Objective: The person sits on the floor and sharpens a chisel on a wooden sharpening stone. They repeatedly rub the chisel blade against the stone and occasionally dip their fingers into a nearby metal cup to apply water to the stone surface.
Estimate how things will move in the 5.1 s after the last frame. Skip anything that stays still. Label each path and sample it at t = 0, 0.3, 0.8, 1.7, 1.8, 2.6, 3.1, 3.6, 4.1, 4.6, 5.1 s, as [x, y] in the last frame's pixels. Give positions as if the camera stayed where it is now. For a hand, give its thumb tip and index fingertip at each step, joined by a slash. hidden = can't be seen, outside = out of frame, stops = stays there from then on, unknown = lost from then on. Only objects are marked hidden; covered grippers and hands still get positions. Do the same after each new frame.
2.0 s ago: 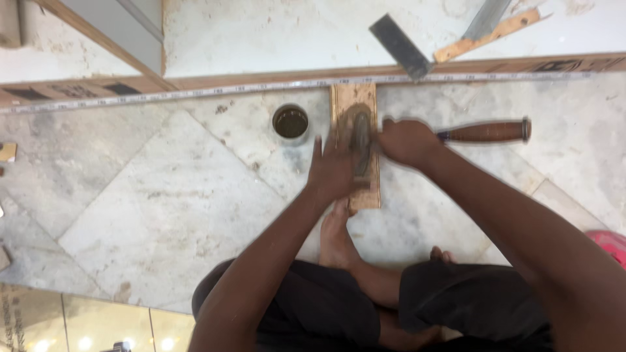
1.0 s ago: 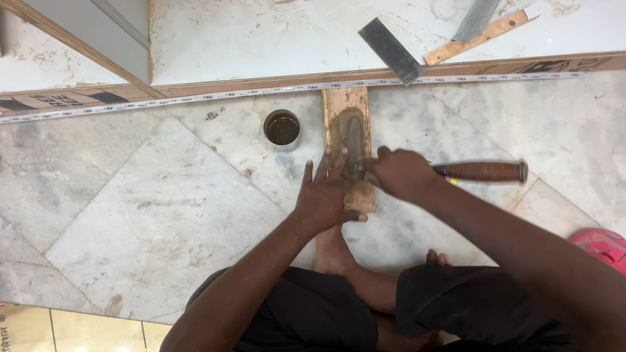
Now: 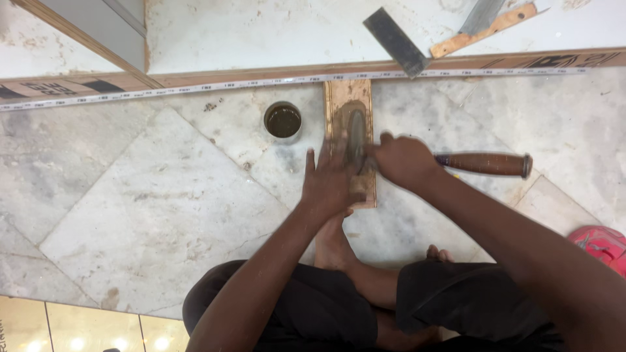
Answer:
wooden-handled chisel: [441, 159] [439, 155] [440, 157] [441, 127] [442, 144] [441, 128] [441, 137] [441, 147] [444, 151] [445, 158] [444, 157]
left hand: [369, 201]/[362, 150] [366, 194]/[365, 141] [370, 199]/[364, 147] [372, 175]/[364, 120] [368, 198]/[363, 143] [369, 177]/[362, 123] [366, 184]/[361, 135] [364, 196]/[363, 142] [368, 191]/[364, 143] [367, 207]/[363, 154] [365, 198]/[365, 149]
right hand: [375, 157]/[371, 148] [376, 155]/[370, 144] [372, 159]/[369, 146] [373, 136]/[370, 124] [378, 153]/[370, 144] [375, 138]/[370, 128] [371, 145]/[369, 131] [372, 153]/[370, 138] [376, 157]/[373, 146] [376, 166]/[373, 154] [376, 162]/[370, 147]

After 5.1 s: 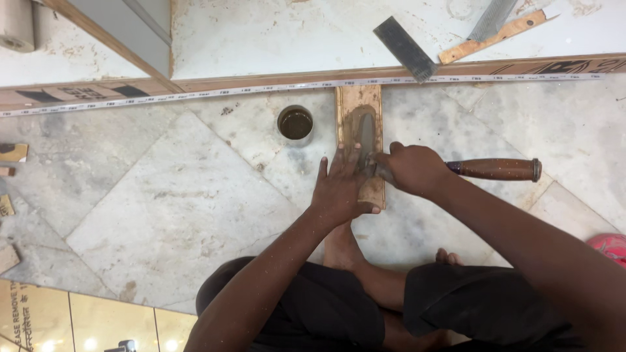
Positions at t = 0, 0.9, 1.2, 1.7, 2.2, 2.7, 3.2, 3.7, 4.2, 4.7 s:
wooden-handled chisel: [451, 167] [439, 136] [443, 149] [448, 156] [451, 157] [452, 167] [453, 171] [454, 162] [453, 152] [466, 129]
left hand: [371, 206]/[372, 158] [380, 173]/[371, 124] [374, 192]/[371, 145] [375, 207]/[372, 155] [374, 212]/[374, 156] [376, 217]/[374, 161] [378, 216]/[375, 160] [378, 210]/[378, 154] [376, 198]/[375, 143] [389, 140]/[364, 95]
right hand: [383, 171]/[377, 156] [376, 136]/[374, 126] [379, 153]/[377, 141] [388, 162]/[379, 150] [386, 169]/[381, 155] [386, 175]/[385, 164] [385, 175]/[382, 159] [389, 169]/[385, 156] [384, 161]/[383, 147] [387, 105]/[392, 87]

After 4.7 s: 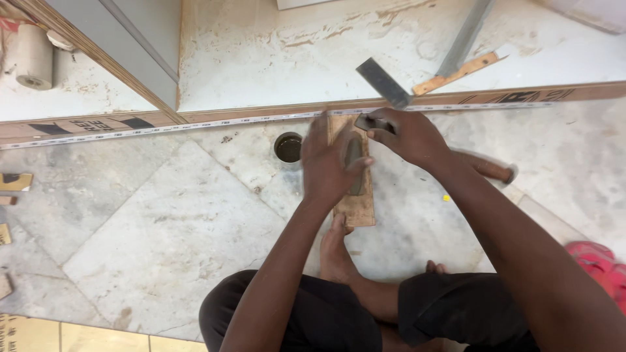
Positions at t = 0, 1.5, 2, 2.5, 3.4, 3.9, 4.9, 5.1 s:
wooden-handled chisel: [437, 149] [372, 144] [345, 112] [380, 154] [445, 190] [440, 194] [447, 171] [447, 165]
left hand: [373, 161]/[349, 123] [177, 132]/[191, 122] [199, 125]/[213, 117] [236, 131]/[247, 124] [348, 164]/[343, 164] [346, 164]/[341, 163] [390, 216]/[378, 175] [391, 211]/[378, 172]
right hand: [370, 130]/[372, 116] [331, 146]/[330, 127] [315, 136]/[320, 134] [352, 152]/[351, 134] [413, 188]/[408, 160] [409, 191]/[405, 164] [398, 186]/[392, 162] [396, 184]/[387, 162]

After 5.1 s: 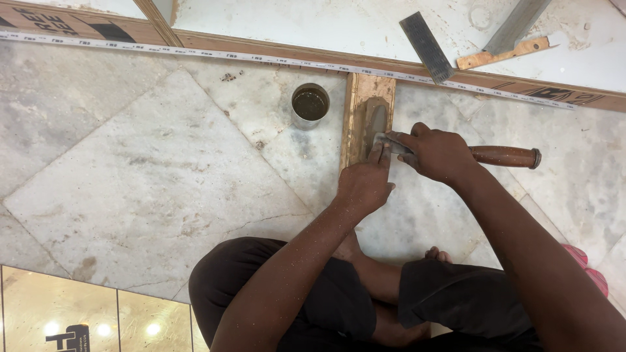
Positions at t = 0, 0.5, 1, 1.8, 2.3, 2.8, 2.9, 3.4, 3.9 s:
wooden-handled chisel: [457, 152] [458, 146] [462, 149] [464, 152] [460, 148] [464, 158] [464, 167] [461, 165] [458, 151]
left hand: [390, 188]/[384, 146] [389, 190]/[382, 150] [389, 187]/[381, 154] [387, 190]/[378, 163] [380, 185]/[378, 161] [383, 196]/[383, 158] [384, 205]/[380, 163] [378, 199]/[381, 158] [378, 185]/[378, 150]
right hand: [401, 162]/[395, 137] [404, 158]/[397, 147] [404, 159]/[390, 147] [398, 161]/[389, 153] [402, 151]/[390, 146] [403, 160]/[390, 151] [404, 163]/[389, 153] [399, 160]/[392, 153] [400, 151]/[390, 142]

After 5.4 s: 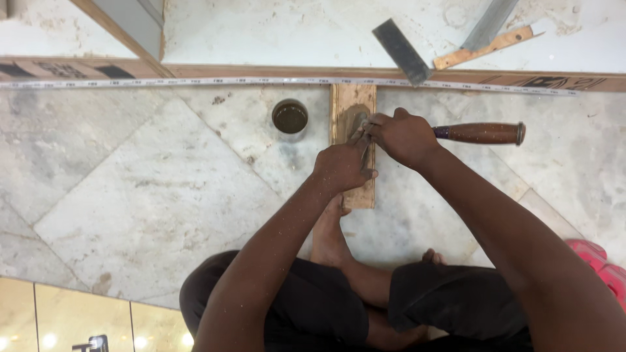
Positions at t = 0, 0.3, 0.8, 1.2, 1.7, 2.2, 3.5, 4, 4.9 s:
wooden-handled chisel: [440, 132] [445, 160] [439, 149] [439, 166] [443, 163] [441, 159] [443, 145] [441, 155] [443, 150]
left hand: [373, 178]/[365, 138] [365, 200]/[364, 155] [361, 190]/[363, 148] [359, 208]/[360, 162] [361, 209]/[365, 163] [364, 202]/[363, 155] [369, 176]/[367, 149] [367, 192]/[361, 165] [372, 183]/[365, 152]
right hand: [379, 140]/[374, 134] [382, 160]/[374, 152] [379, 154]/[374, 150] [376, 164]/[374, 158] [379, 171]/[376, 163] [375, 162]/[372, 149] [377, 154]/[373, 149] [376, 155]/[372, 149] [377, 150]/[371, 143]

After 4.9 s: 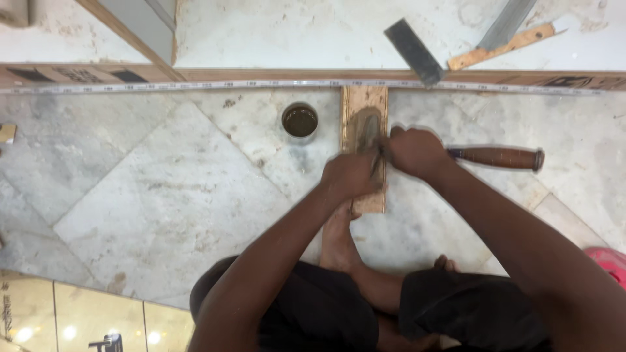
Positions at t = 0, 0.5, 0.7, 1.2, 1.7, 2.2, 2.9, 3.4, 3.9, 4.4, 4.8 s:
wooden-handled chisel: [455, 154] [455, 170] [455, 157] [460, 152] [455, 144] [456, 144] [461, 179] [458, 178] [463, 170] [462, 159] [458, 178]
left hand: [381, 189]/[373, 156] [373, 207]/[375, 167] [375, 189]/[375, 156] [386, 184]/[379, 151] [384, 176]/[379, 145] [389, 179]/[380, 141] [387, 210]/[378, 174] [387, 209]/[375, 176] [390, 205]/[377, 178] [379, 191]/[376, 163] [375, 210]/[371, 178]
right hand: [386, 155]/[380, 147] [385, 167]/[380, 158] [383, 156]/[378, 146] [387, 152]/[385, 146] [387, 143]/[385, 136] [386, 147]/[383, 137] [390, 181]/[383, 167] [388, 182]/[380, 169] [394, 170]/[386, 164] [390, 156]/[387, 147] [388, 177]/[382, 170]

